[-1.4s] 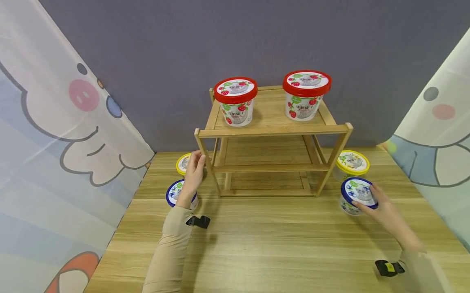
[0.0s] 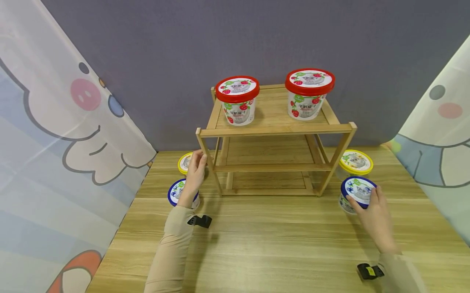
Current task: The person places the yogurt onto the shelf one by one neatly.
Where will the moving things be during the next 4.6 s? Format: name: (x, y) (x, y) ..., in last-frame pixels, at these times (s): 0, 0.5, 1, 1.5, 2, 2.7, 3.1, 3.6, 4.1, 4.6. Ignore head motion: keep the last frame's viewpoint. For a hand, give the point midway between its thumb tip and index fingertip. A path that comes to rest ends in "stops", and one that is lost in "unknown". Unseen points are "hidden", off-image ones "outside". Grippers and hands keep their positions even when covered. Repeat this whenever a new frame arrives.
blue-lidded yogurt cup: (358, 195) (358, 196) (360, 195) (360, 196) (359, 196) (360, 196) (359, 194) (359, 193) (347, 192) (327, 188)
right hand: (370, 196) (374, 195) (376, 199) (373, 199) (372, 199) (372, 198) (372, 197) (372, 199) (360, 195) (337, 189)

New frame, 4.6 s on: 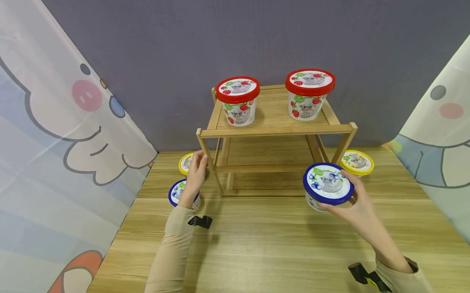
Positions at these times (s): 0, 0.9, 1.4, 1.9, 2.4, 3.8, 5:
blue-lidded yogurt cup: (328, 188) (279, 172) (264, 162) (253, 157) (246, 152) (239, 149) (240, 149)
right hand: (338, 189) (286, 172) (269, 161) (257, 152) (247, 146) (240, 139) (247, 141)

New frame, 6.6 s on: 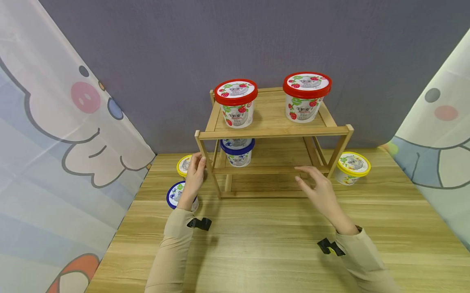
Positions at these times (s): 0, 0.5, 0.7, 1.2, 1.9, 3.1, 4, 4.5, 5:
right hand: (299, 175) (323, 180) (334, 182) (351, 183) (365, 172) (360, 165) stops

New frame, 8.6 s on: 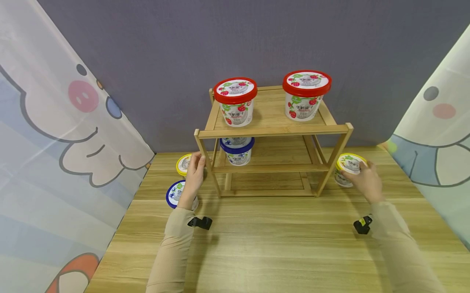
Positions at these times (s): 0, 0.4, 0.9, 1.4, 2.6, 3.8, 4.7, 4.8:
yellow-lidded yogurt cup: (350, 169) (351, 170) (351, 170) (351, 170) (351, 170) (366, 166) (374, 170) (374, 171)
right hand: (357, 169) (357, 171) (358, 169) (359, 168) (357, 169) (373, 165) (383, 170) (382, 171)

